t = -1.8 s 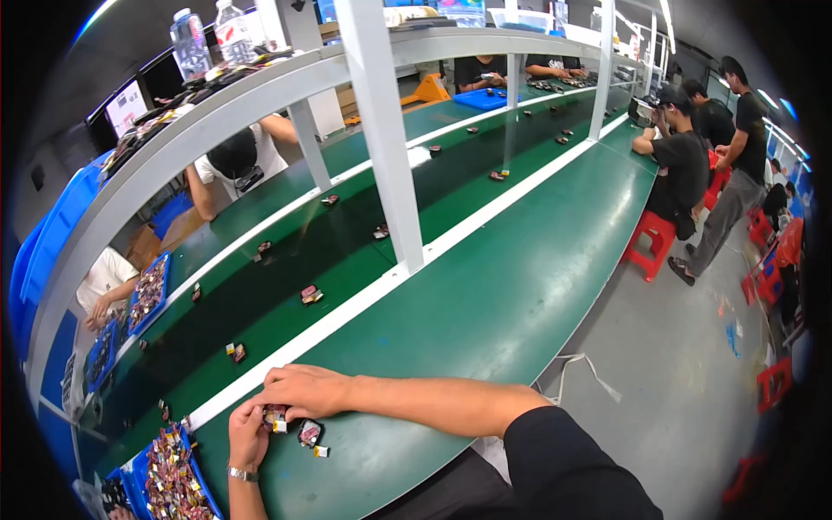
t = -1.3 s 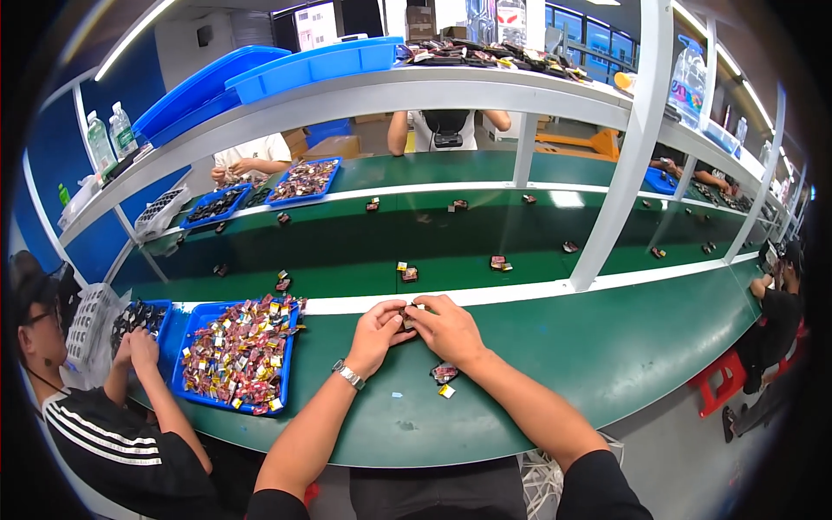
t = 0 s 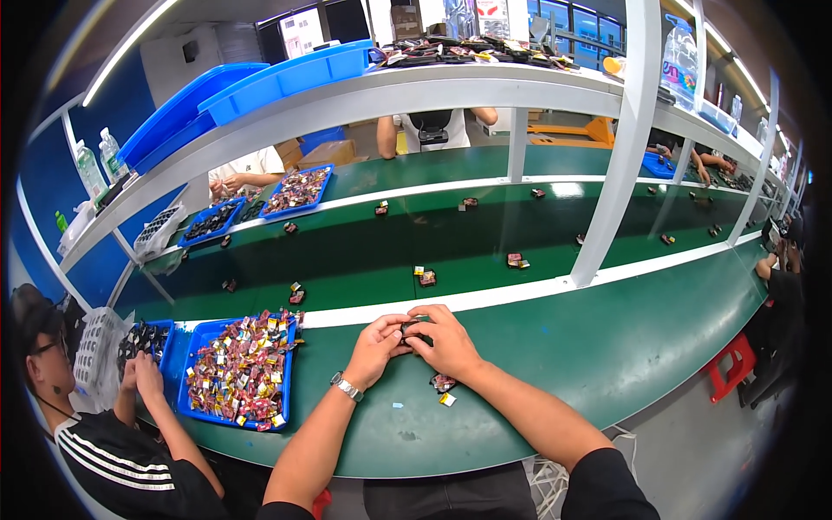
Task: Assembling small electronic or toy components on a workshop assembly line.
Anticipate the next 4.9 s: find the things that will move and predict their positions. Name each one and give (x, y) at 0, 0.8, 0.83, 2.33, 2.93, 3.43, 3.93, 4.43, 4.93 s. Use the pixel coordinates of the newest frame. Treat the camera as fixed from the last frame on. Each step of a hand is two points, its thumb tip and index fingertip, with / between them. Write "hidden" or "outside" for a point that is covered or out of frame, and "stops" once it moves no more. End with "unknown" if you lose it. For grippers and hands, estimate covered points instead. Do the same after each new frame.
black module with red circuit board and battery: (407, 334) (408, 322) (408, 321) (403, 328) (427, 282) stops
black module with red circuit board and battery: (425, 277) (425, 277) (425, 277) (425, 277) (472, 269) (408, 341) (414, 330) stops
right hand: (412, 341)/(410, 334) (409, 338)/(405, 330) (409, 337)/(405, 330) (408, 328)/(409, 322) (465, 276)/(486, 260) (419, 347)/(407, 317) (418, 336)/(417, 323) (417, 338)/(413, 326) (424, 339)/(420, 333)

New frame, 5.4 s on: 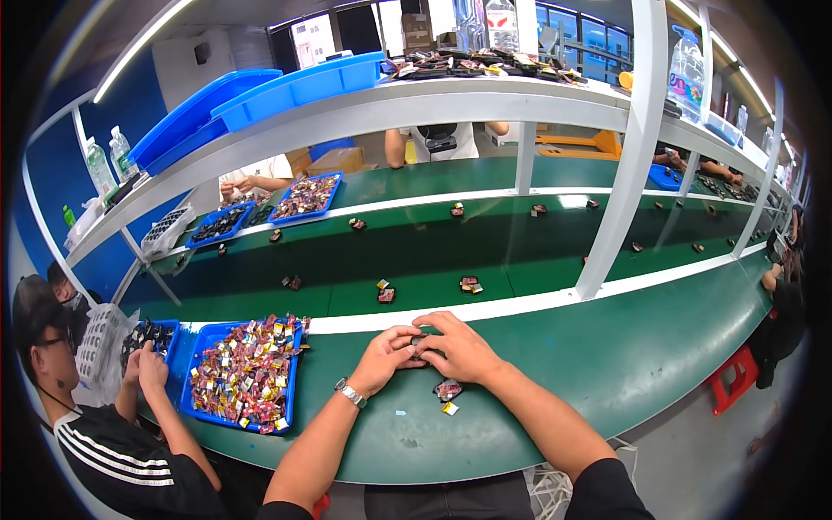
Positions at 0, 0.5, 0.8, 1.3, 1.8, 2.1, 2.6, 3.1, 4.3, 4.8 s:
black module with red circuit board and battery: (419, 344) (421, 339) (420, 339) (419, 338) (423, 335) (426, 334) (425, 338) (427, 344) (444, 304) (444, 304)
black module with red circuit board and battery: (385, 294) (385, 294) (385, 294) (385, 294) (385, 294) (385, 294) (385, 294) (385, 294) (432, 313) (405, 364)
left hand: (412, 348)/(420, 334) (408, 342)/(415, 329) (407, 341)/(412, 330) (405, 342)/(412, 330) (407, 342)/(411, 330) (405, 339)/(410, 328) (406, 340)/(411, 328) (411, 339)/(415, 330) (392, 323)/(397, 320) (412, 339)/(420, 321)
right hand: (426, 355)/(423, 349) (421, 349)/(417, 342) (418, 349)/(414, 341) (416, 350)/(411, 341) (420, 349)/(412, 342) (420, 344)/(414, 337) (419, 346)/(418, 337) (420, 342)/(419, 332) (442, 311)/(450, 287) (432, 343)/(422, 328)

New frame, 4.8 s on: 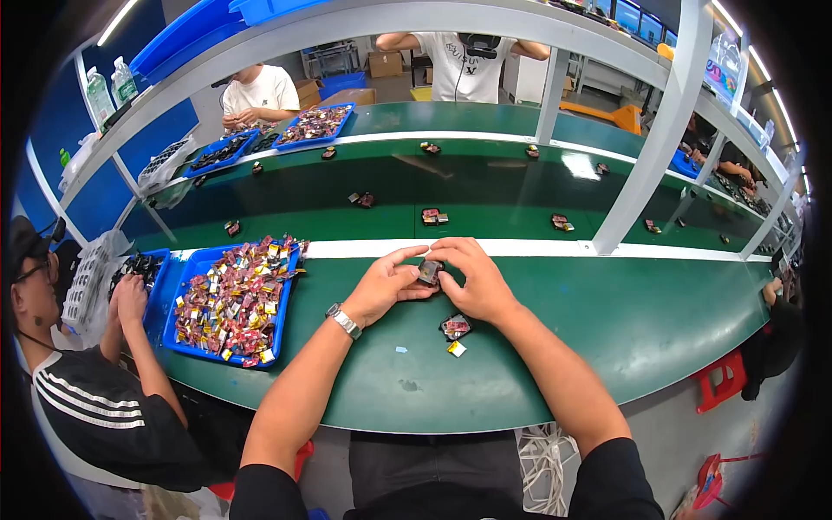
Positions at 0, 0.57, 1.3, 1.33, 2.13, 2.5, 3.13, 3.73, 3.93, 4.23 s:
right hand: (441, 276)/(433, 257) (443, 283)/(437, 276) (433, 285)/(430, 279) (433, 284)/(430, 278) (425, 279)/(420, 267) (428, 279)/(423, 269) (427, 280)/(421, 269) (428, 277)/(430, 267) (428, 275)/(430, 265) (428, 270)/(431, 258)

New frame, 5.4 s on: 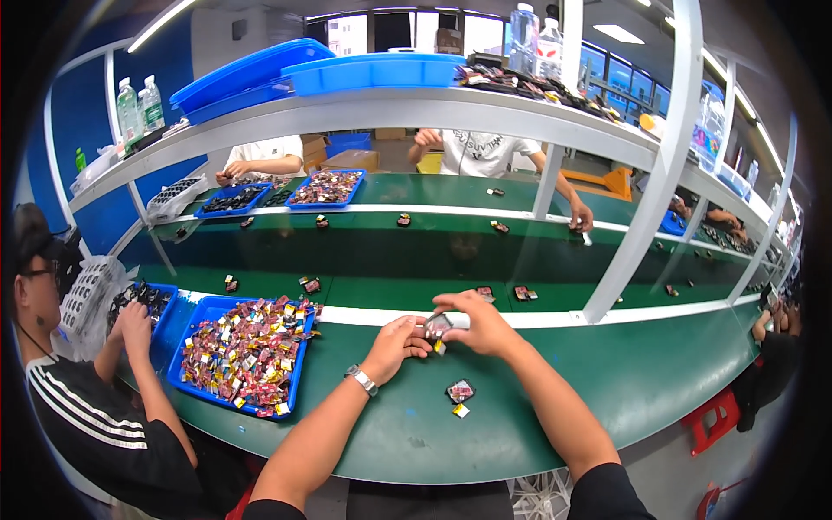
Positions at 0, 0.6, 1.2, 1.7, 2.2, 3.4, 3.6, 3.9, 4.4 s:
left hand: (413, 322)/(423, 321) (422, 335)/(430, 323) (424, 343)/(430, 329) (421, 339)/(427, 326) stops
right hand: (446, 336)/(438, 300) (438, 349)/(440, 343) (433, 350)/(432, 347) (429, 347)/(428, 342) (430, 347)/(429, 341) (431, 347)/(427, 338) (432, 346)/(428, 337) (434, 346)/(430, 337) (438, 343)/(437, 334)

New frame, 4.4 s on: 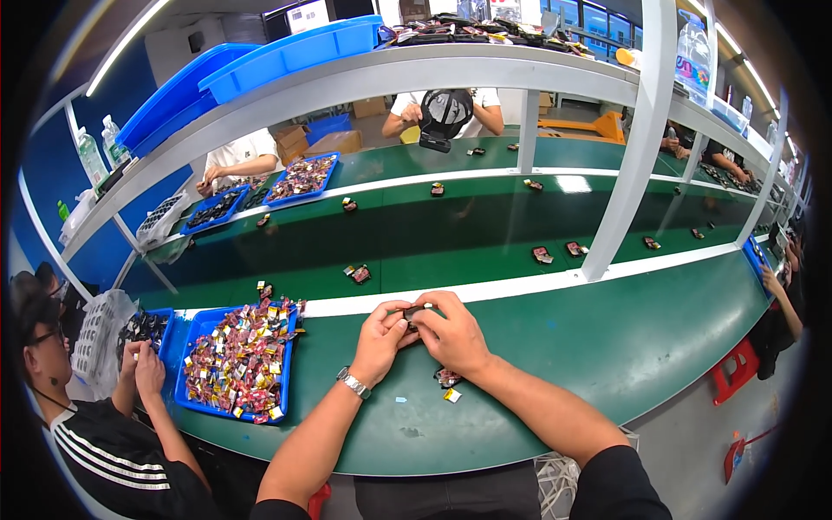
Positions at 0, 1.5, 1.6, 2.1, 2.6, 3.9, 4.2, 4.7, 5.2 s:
black module with red circuit board and battery: (415, 316) (425, 262) (422, 261) (555, 262) stops
black module with red circuit board and battery: (359, 273) (359, 273) (359, 273) (385, 282) (416, 350) (402, 339) (404, 340) (418, 336) (422, 327)
left hand: (404, 321)/(409, 307) (372, 301)/(377, 296) (366, 300)/(370, 295) (361, 298)/(361, 292) (398, 302)/(413, 310) (406, 311)/(415, 304) (409, 318)/(418, 305) (414, 325)/(421, 310) (403, 320)/(411, 307)
right hand: (422, 325)/(419, 317) (458, 247)/(462, 237) (459, 245)/(463, 234) (396, 273)/(407, 262) (430, 330)/(420, 304) (427, 333)/(425, 324) (422, 329)/(421, 324) (423, 331)/(423, 328) (414, 329)/(410, 321)

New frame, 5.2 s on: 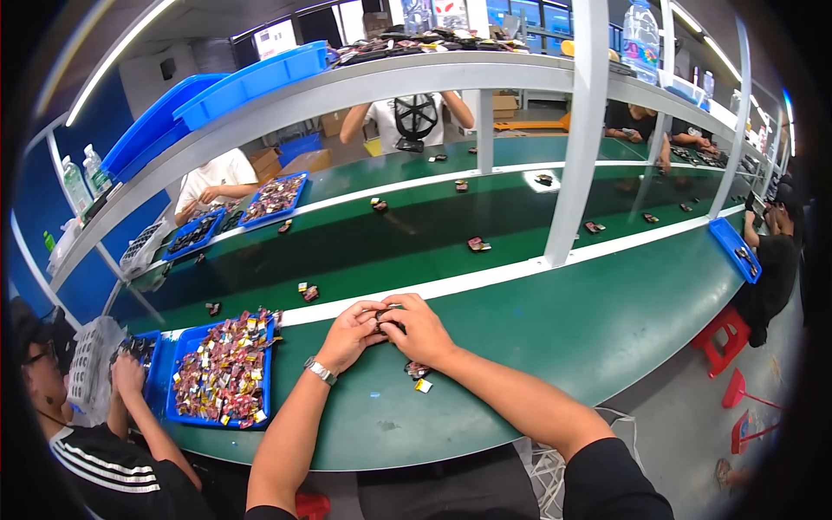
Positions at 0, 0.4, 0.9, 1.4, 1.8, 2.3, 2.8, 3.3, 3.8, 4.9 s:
black module with red circuit board and battery: (386, 316) (376, 319) (379, 312) (377, 312) (371, 315) (389, 314) (401, 264) (410, 262) stops
black module with red circuit board and battery: (309, 292) (309, 292) (309, 292) (309, 292) (309, 292) (309, 292) (309, 292) (331, 284) (326, 344) (339, 327)
left hand: (378, 319)/(384, 306) (384, 318)/(390, 307) (376, 318)/(382, 305) (379, 313)/(385, 298) (381, 315)/(386, 301) (383, 313)/(387, 306) (338, 296)/(343, 291) (342, 292)/(342, 289) (380, 312)/(395, 311) (386, 327)/(392, 305)
right hand: (388, 326)/(384, 320) (393, 325)/(388, 318) (389, 326)/(385, 316) (394, 316)/(389, 309) (392, 318)/(390, 310) (395, 313)/(394, 304) (424, 253)/(434, 250) (371, 282)/(383, 265) (404, 332)/(384, 310) (400, 327)/(398, 322)

